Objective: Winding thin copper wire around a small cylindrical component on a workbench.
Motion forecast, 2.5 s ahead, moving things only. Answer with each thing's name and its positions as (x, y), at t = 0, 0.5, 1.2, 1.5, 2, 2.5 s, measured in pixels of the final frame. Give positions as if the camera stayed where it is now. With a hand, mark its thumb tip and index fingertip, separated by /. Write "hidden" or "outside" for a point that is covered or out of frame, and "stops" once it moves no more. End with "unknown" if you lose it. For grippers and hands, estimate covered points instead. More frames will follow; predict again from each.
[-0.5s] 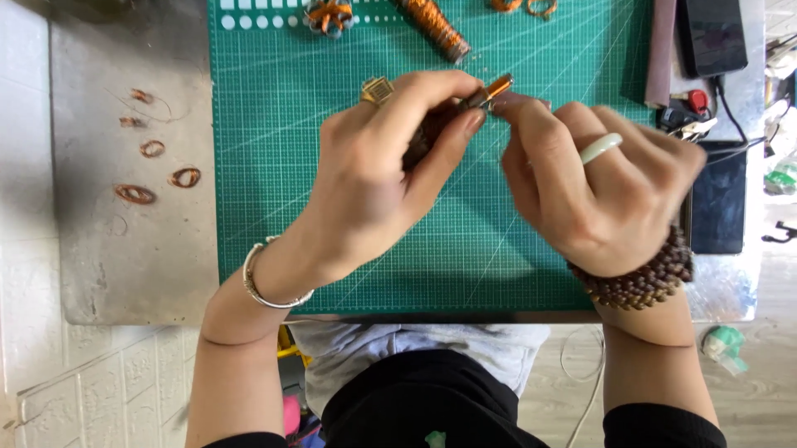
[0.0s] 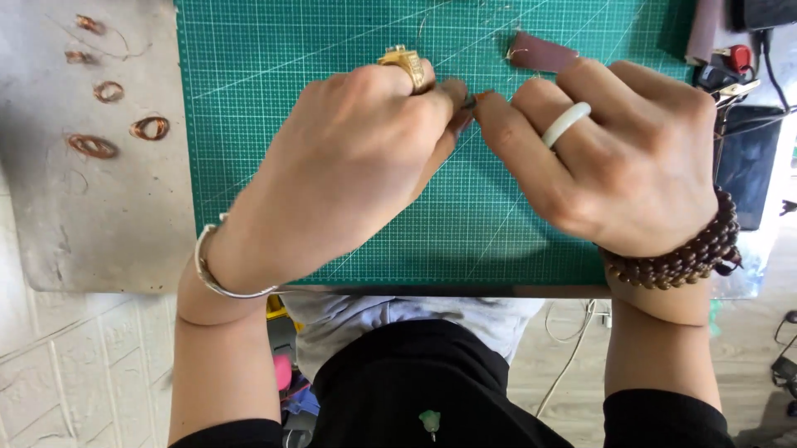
small cylindrical component with copper wire winding: (468, 102) (473, 110) (475, 131) (485, 158) (484, 186) (524, 71)
left hand: (456, 111)/(422, 128) (454, 108)/(400, 148) (461, 126)/(392, 158) (472, 156)/(400, 185) (487, 198)/(428, 200) (527, 102)/(474, 124)
right hand: (505, 73)/(510, 115) (514, 90)/(499, 117) (498, 97)/(502, 115) (498, 130)/(503, 117) (507, 166)/(499, 147) (556, 89)/(533, 67)

